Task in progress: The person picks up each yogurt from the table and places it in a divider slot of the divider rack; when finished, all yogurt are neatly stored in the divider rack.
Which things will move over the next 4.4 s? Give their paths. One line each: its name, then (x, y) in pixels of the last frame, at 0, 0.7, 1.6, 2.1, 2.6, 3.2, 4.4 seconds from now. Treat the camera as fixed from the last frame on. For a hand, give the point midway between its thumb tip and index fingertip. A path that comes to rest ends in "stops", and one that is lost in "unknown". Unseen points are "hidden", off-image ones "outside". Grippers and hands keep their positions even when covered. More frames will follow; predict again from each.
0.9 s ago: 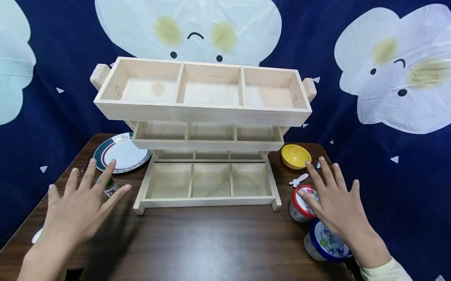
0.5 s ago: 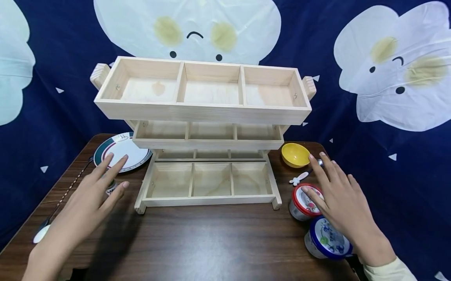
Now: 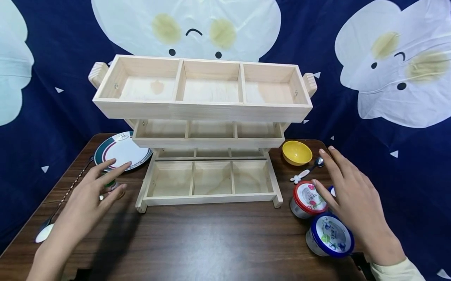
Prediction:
left hand: (121, 174) (131, 192) (140, 195) (142, 198) (142, 201) stops
right hand: (310, 166) (328, 168) (346, 180) (355, 186) (357, 192) (353, 198) (345, 200)

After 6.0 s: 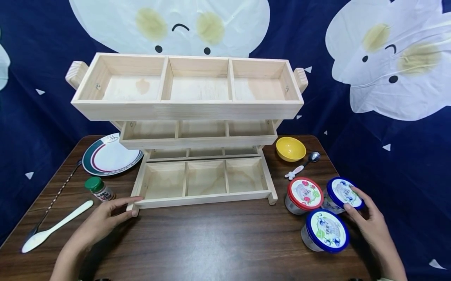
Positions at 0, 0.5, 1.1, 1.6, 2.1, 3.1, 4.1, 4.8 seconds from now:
blue-lidded yogurt tub: (342, 195) (348, 193) (354, 188) (353, 185) (345, 181) (315, 180) (293, 175) (277, 175)
right hand: (344, 196) (350, 193) (358, 188) (356, 186) (348, 183) (316, 178) (293, 174) (277, 174)

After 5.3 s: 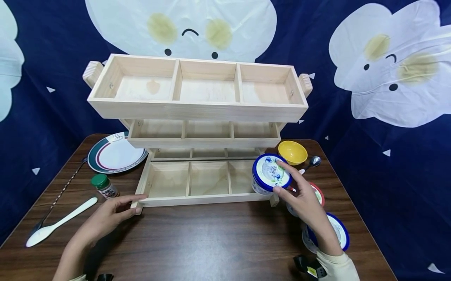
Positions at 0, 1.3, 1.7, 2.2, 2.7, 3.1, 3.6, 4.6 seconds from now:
blue-lidded yogurt tub: (272, 174) (238, 173) (228, 174) (220, 173) (210, 175) (201, 171) (185, 172) (168, 171)
right hand: (270, 173) (235, 173) (225, 174) (216, 173) (206, 175) (197, 170) (181, 172) (162, 170)

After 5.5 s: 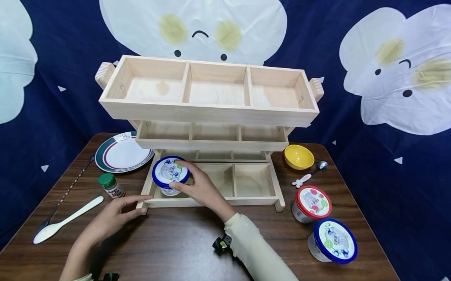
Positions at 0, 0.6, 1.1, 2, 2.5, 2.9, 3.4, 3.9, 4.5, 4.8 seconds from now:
right hand: (166, 172) (163, 173) (161, 174) (164, 174) (174, 166) (186, 165) (206, 169) (228, 169) (255, 175) (269, 179)

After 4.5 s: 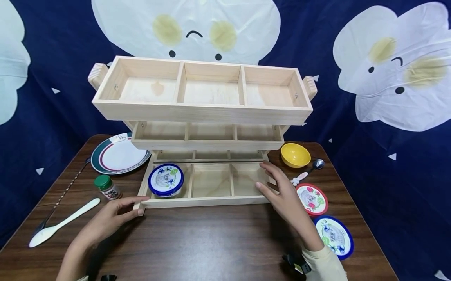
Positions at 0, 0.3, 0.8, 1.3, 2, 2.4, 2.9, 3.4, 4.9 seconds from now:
right hand: (252, 174) (265, 178) (294, 185) (319, 193) (340, 209) (344, 218) (339, 224) (333, 226) (333, 228)

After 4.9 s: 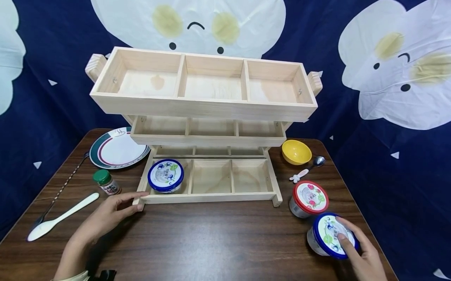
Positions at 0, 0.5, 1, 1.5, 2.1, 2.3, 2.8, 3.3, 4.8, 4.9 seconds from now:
blue-lidded yogurt tub: (333, 235) (340, 232) (339, 223) (319, 202) (299, 185) (291, 183) (272, 179) (255, 175) (217, 170) (216, 170)
right hand: (334, 226) (340, 222) (341, 213) (321, 191) (300, 176) (292, 173) (270, 170) (253, 166) (213, 161) (211, 161)

